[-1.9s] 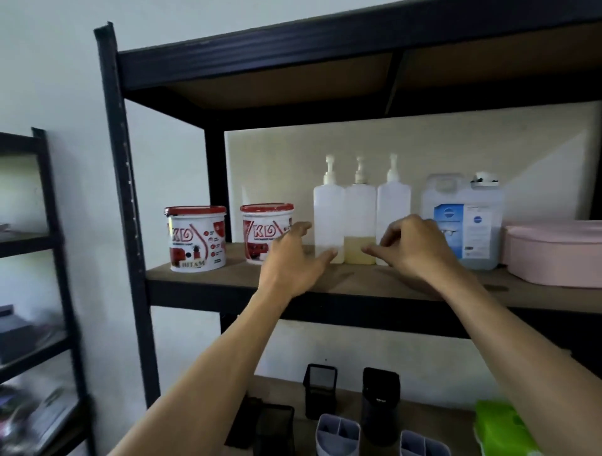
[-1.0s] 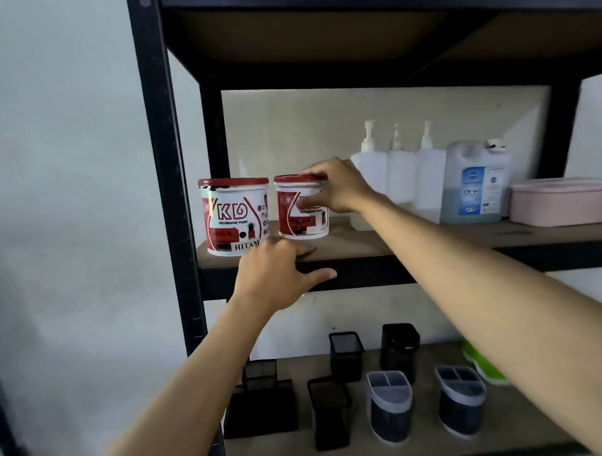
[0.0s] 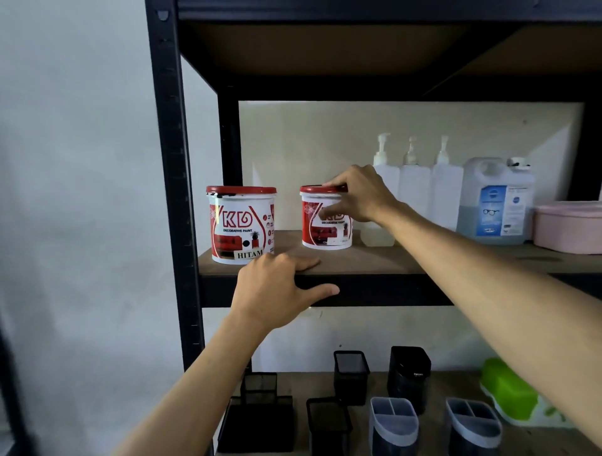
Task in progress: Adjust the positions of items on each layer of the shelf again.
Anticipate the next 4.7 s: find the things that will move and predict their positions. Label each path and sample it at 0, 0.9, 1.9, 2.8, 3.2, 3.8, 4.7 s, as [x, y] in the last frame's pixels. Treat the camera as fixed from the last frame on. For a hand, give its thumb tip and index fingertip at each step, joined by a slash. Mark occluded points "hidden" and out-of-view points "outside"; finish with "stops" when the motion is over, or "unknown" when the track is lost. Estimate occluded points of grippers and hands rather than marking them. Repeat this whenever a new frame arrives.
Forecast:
red-lidded paint tub with HITAM label: [242, 224] [243, 225] [255, 217] [259, 216] [256, 215] [257, 217] [252, 214]
red-lidded white paint tub: [326, 217] [313, 225] [313, 225] [319, 215] [312, 215] [313, 217] [309, 214]
left hand: [340, 283]/[317, 249] [339, 282]/[317, 255] [336, 283]/[313, 262] [278, 228]/[233, 180] [272, 225]/[227, 180] [275, 231]/[243, 210] [279, 225]/[233, 204]
right hand: [319, 211]/[324, 193] [239, 228]/[227, 190] [255, 223]/[245, 186] [305, 230]/[331, 186] [298, 224]/[334, 186] [301, 244]/[312, 225] [298, 236]/[309, 224]

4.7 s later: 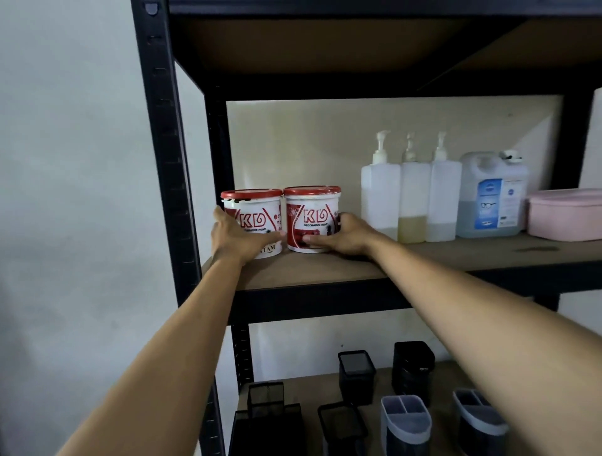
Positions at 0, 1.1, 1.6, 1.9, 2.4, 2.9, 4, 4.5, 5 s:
translucent pump bottle: [380, 197] [380, 197] [379, 199] [368, 200] [363, 200] [363, 200] [359, 207] stops
pump bottle with yellow liquid: [414, 199] [414, 199] [409, 201] [399, 201] [395, 201] [393, 201] [387, 206] stops
translucent pump bottle: [444, 197] [444, 197] [438, 196] [428, 197] [424, 196] [421, 198] [414, 202] stops
jerrycan with blue label: [492, 196] [492, 196] [492, 196] [492, 196] [492, 196] [492, 196] [475, 198] [470, 198] [479, 197]
left hand: [283, 232]/[231, 211] [422, 218]/[360, 196] [406, 223]/[366, 210] [393, 223]/[359, 217] [395, 212]/[355, 217] [399, 223]/[357, 230] [549, 251]/[499, 244] [549, 252]/[501, 245] [549, 245]/[491, 240]
right hand: [304, 242]/[312, 228] [439, 209]/[471, 181] [423, 225]/[448, 215] [414, 225]/[439, 212] [412, 217]/[430, 212] [421, 220]/[441, 213] [496, 201]/[495, 153] [491, 201]/[490, 155] [500, 189]/[509, 136]

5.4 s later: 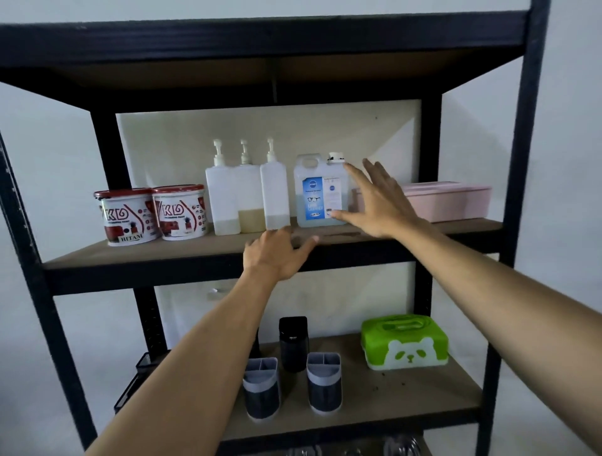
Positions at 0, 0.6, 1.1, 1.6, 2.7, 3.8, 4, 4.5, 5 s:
green panda tissue box: [404, 342] [404, 342] [404, 342] [404, 342] [413, 351] [418, 350] stops
left hand: [317, 235]/[293, 233] [327, 403]/[277, 351] outside/[361, 421] [415, 401]/[378, 380] [412, 406]/[376, 384] [412, 405]/[376, 380] [411, 404]/[376, 380] [400, 441]/[378, 411] [320, 434]/[302, 416]
right hand: [330, 212]/[349, 161] [373, 379]/[411, 317] [443, 448]/[476, 401] [438, 385]/[446, 352] [413, 368]/[414, 334] [416, 371]/[416, 336] [412, 368]/[417, 327] [380, 375]/[385, 349] [318, 393]/[333, 348]

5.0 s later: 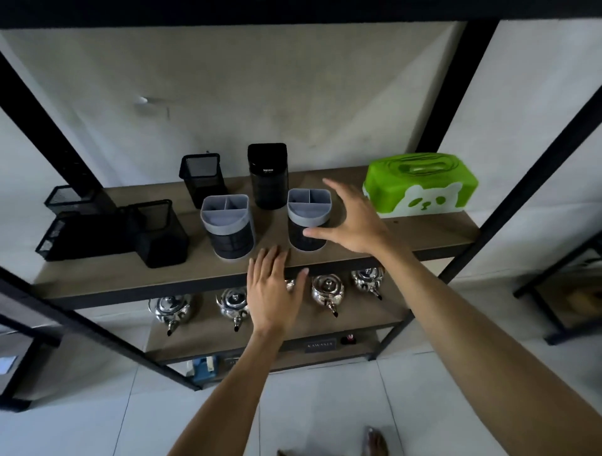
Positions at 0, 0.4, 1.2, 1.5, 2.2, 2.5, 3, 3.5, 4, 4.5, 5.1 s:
grey divided pen holder: [309, 219] [309, 217] [344, 186] [347, 182] [331, 181] stops
grey divided pen holder: [229, 226] [229, 226] [229, 226] [229, 226] [229, 226] [229, 226] [229, 226] [227, 225] [253, 200] [257, 201] [258, 196]
solid black pen holder: [268, 175] [268, 175] [268, 175] [268, 175] [274, 174] [294, 181] [297, 190] stops
left hand: [303, 269]/[282, 252] [297, 267]/[283, 255] [300, 267]/[284, 253] [302, 270]/[287, 253] [300, 264]/[286, 251] [299, 267]/[286, 253] [300, 265]/[286, 253] [300, 265]/[285, 252] [297, 264]/[284, 251] [297, 258]/[274, 241] [290, 204]/[231, 181]
right hand: [304, 232]/[324, 180] [299, 227]/[313, 189] [331, 201]/[341, 169] [323, 185]/[331, 145] [265, 172]/[268, 143] [287, 179]/[288, 152] [286, 187]/[283, 151] [221, 235]/[217, 198] [251, 205]/[244, 177] [262, 192]/[255, 150] [301, 198]/[309, 165]

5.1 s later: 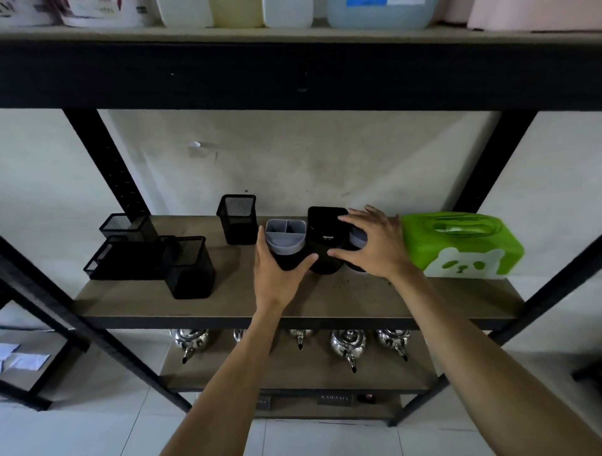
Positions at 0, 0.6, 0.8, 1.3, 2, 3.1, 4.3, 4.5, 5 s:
grey divided pen holder: [359, 244] [368, 238] stops
left hand: [316, 255]/[263, 226] [307, 258]/[269, 231] [307, 254]/[270, 229] [315, 255]/[274, 232] [315, 254]/[274, 230] [317, 250]/[274, 227] [312, 257]/[274, 232] stops
right hand: [328, 250]/[340, 216] [341, 248]/[392, 214] [340, 254]/[381, 227] [341, 258]/[379, 231] [341, 257]/[379, 231] [339, 253]/[376, 229] [352, 258]/[378, 238] stops

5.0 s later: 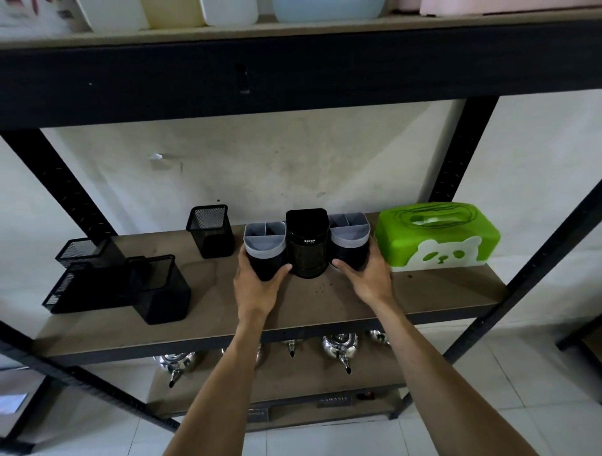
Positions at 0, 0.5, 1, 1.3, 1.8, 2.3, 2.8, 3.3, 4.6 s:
black mesh pen cup: [211, 230] [211, 230] [211, 230] [211, 230] [211, 230] [211, 230] [211, 230] [210, 230] [212, 259]
left hand: [290, 264]/[248, 241] [294, 265]/[253, 243] [296, 272]/[248, 246] [293, 308]/[250, 282] [209, 350]/[170, 336] [139, 346]/[115, 319] stops
right hand: [334, 260]/[358, 234] [334, 259]/[359, 235] [336, 265]/[373, 235] [341, 299]/[368, 260] [271, 340]/[282, 310] [182, 336]/[219, 300] [162, 236]/[184, 192] [198, 238]/[202, 198] [188, 271]/[185, 223]

